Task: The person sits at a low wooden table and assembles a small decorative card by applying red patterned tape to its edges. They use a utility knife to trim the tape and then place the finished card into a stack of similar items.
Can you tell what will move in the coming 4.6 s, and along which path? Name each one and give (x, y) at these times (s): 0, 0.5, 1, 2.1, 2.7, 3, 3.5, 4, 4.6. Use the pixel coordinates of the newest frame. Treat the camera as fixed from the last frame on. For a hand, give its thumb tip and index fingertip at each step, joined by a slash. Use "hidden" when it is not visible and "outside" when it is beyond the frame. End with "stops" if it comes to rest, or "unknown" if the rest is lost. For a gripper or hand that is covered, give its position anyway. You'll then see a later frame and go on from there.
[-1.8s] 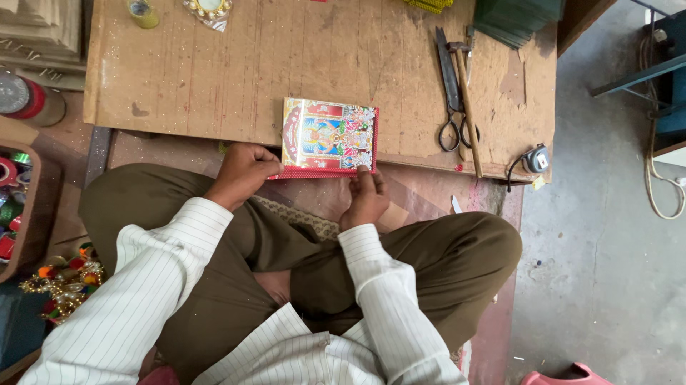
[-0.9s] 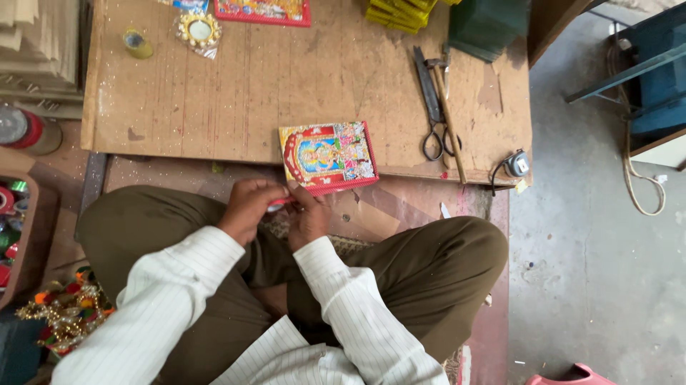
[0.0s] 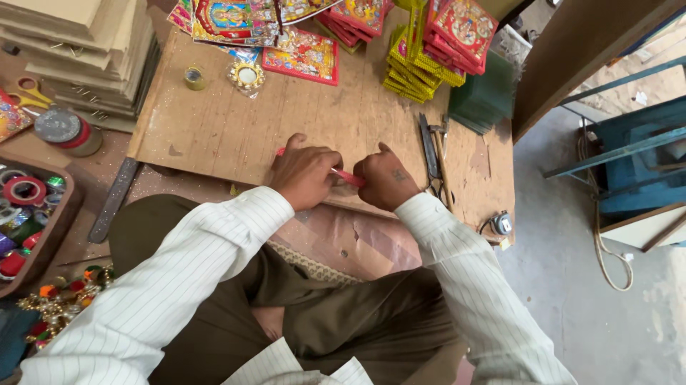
colorful deity picture card with red edges: (327, 176) (328, 180) (329, 183) (315, 173) (310, 171) (307, 172) (318, 177) (315, 173) (331, 180)
red patterned tape roll: hidden hidden hidden (380, 195) (374, 194) (378, 195) hidden hidden (338, 233)
left hand: (331, 176)/(335, 169) (343, 176)/(334, 176) (343, 172)/(334, 176) (289, 153)/(289, 154) (293, 146)/(290, 153) (292, 144)/(294, 142) (295, 161)/(302, 157) (279, 158)/(285, 151) (303, 206)/(297, 194)
right hand: (365, 184)/(362, 184) (358, 195)/(361, 183) (363, 185)/(362, 184) (348, 190)/(343, 174) (323, 176)/(320, 162) (321, 171)/(321, 164) (345, 182)/(344, 173) (357, 186)/(357, 177) (351, 210)/(342, 208)

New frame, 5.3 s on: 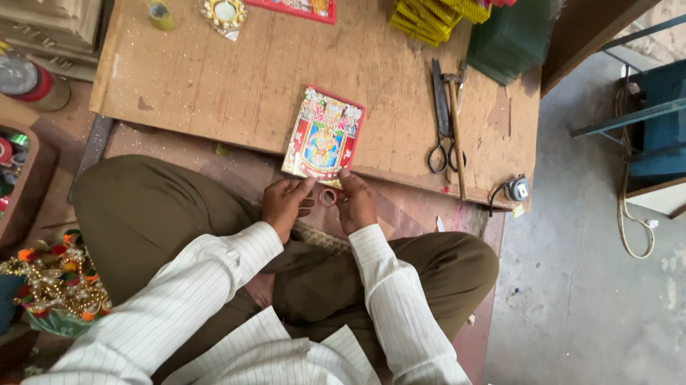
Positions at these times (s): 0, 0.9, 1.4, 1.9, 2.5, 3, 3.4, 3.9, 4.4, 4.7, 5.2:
colorful deity picture card with red edges: (324, 137) (323, 135) (324, 136) (324, 136) (325, 136) (325, 136) (324, 135) (323, 136) (323, 136) (323, 139) (347, 125)
red patterned tape roll: (328, 197) (330, 198) (265, 175) (266, 174) (267, 173) (267, 171) (266, 170) hidden hidden hidden (333, 193)
left hand: (313, 178)/(312, 188) (325, 219)/(329, 203) (283, 178)/(262, 176) (288, 180)/(280, 168) (287, 176)/(280, 168) (288, 174)/(282, 169) (288, 174)/(285, 169) (289, 173)/(288, 173) (287, 170)/(289, 172) (286, 174)/(289, 178) (310, 178)/(302, 157)
right hand: (346, 170)/(336, 170) (344, 170)/(335, 171) (344, 169)/(335, 169) (345, 198)/(351, 179) (348, 190)/(354, 187) (348, 189)/(353, 186) (348, 189)/(353, 185) (354, 188)/(353, 180) (316, 177)/(329, 175) (299, 178)/(303, 177) (342, 180)/(344, 171)

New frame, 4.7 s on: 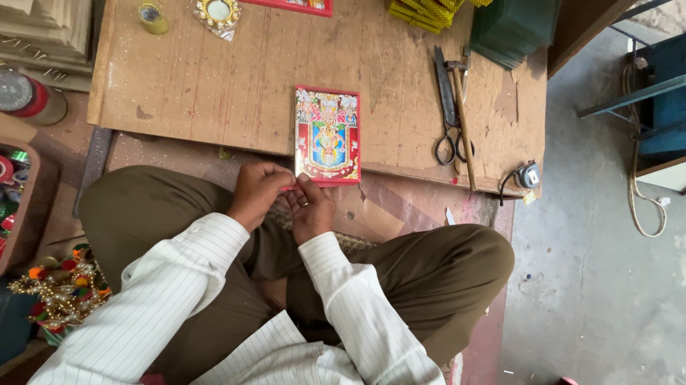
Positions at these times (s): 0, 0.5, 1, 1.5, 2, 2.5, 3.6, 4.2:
colorful deity picture card with red edges: (327, 136) (350, 121) (332, 131) (323, 138) (310, 139) (303, 139) (315, 126) (330, 120)
red patterned tape roll: hidden (340, 191) (343, 181) (345, 170) (349, 157) (355, 153) hidden hidden
left hand: (292, 175)/(295, 178) (316, 177)/(307, 157) (339, 140)/(330, 110) (308, 132)/(297, 123) (308, 132)/(296, 123) (277, 127)/(278, 127) (311, 102)/(313, 108) (324, 101)/(322, 105)
right hand: (305, 177)/(308, 176) (348, 178)/(350, 168) (357, 144)/(352, 131) (324, 150)/(330, 135) (330, 135)/(331, 130) (339, 132)/(340, 126) (324, 118)/(317, 116) (366, 113)/(361, 108)

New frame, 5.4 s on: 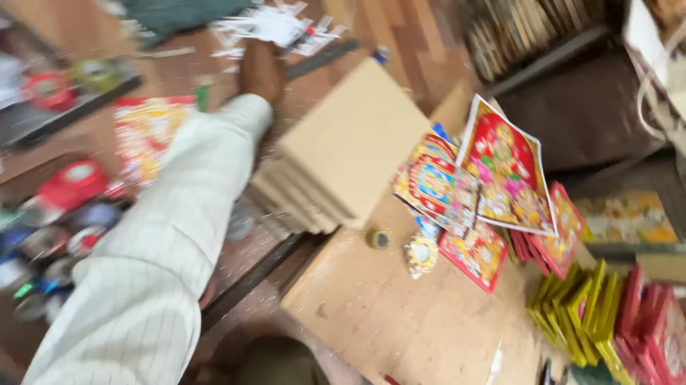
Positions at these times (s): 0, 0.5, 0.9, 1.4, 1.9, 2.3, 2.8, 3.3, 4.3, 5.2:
blue and red utility knife: (303, 37) (353, 142) (406, 257) outside outside outside outside outside outside outside

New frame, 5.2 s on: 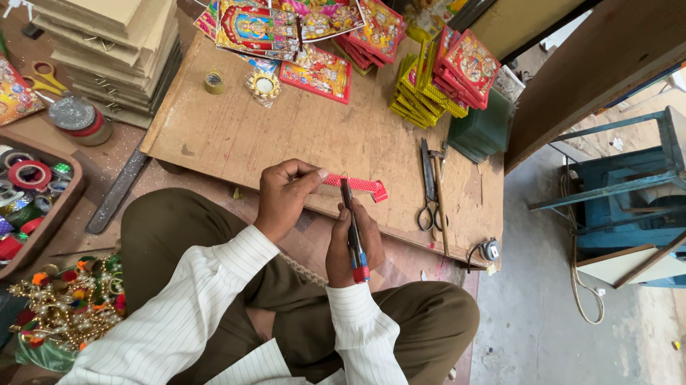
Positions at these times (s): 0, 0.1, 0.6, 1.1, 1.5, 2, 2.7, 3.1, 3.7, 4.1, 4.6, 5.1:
colorful deity picture card with red edges: (337, 188) (335, 189) (336, 188) (336, 190) (336, 190) (334, 191) (340, 182) (336, 181) (337, 176) (332, 177) (332, 174) (343, 175)
blue and red utility knife: (354, 230) (354, 231) (351, 229) (349, 230) (348, 232) (374, 230) (403, 189) (412, 205) stops
left hand: (323, 172)/(321, 178) (323, 172)/(321, 178) (323, 173)/(321, 177) (323, 173)/(321, 177) (323, 174)/(321, 178) (322, 176)/(320, 181) (327, 166)/(318, 172) (326, 161)/(322, 168) (322, 173)/(332, 160) (325, 175)/(325, 163) (319, 169)/(319, 160) (333, 170)/(332, 162)
right hand: (347, 211)/(357, 200) (347, 211)/(357, 200) (345, 210)/(355, 198) (344, 211)/(355, 200) (344, 212)/(355, 201) (369, 215)/(378, 203) (402, 193)/(405, 189) (351, 181)/(355, 170) (348, 174)/(351, 167) (351, 179)/(352, 171) (355, 178)/(355, 167) (339, 196)/(349, 190)

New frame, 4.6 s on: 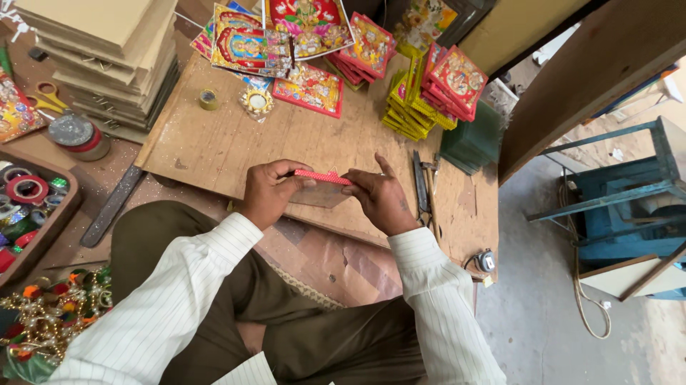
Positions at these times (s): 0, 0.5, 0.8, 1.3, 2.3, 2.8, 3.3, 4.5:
colorful deity picture card with red edges: (323, 186) (333, 187) (330, 189) (328, 193) (323, 196) (321, 196) (328, 199) (316, 206)
red patterned tape roll: hidden hidden (369, 190) (368, 191) hidden hidden hidden (327, 256)
left hand: (309, 181)/(309, 172) (322, 182)/(321, 174) (320, 185)/(324, 176) (311, 191)/(334, 172) (320, 196)/(328, 166) (319, 198)/(327, 165) (317, 197)/(330, 186) (310, 252)/(306, 241)
right hand: (345, 190)/(345, 179) (327, 207)/(338, 201) (292, 229)/(308, 229) (288, 249)/(307, 236) (336, 194)/(339, 184) (332, 198)/(330, 186) (343, 201)/(343, 192) (355, 234)/(342, 231)

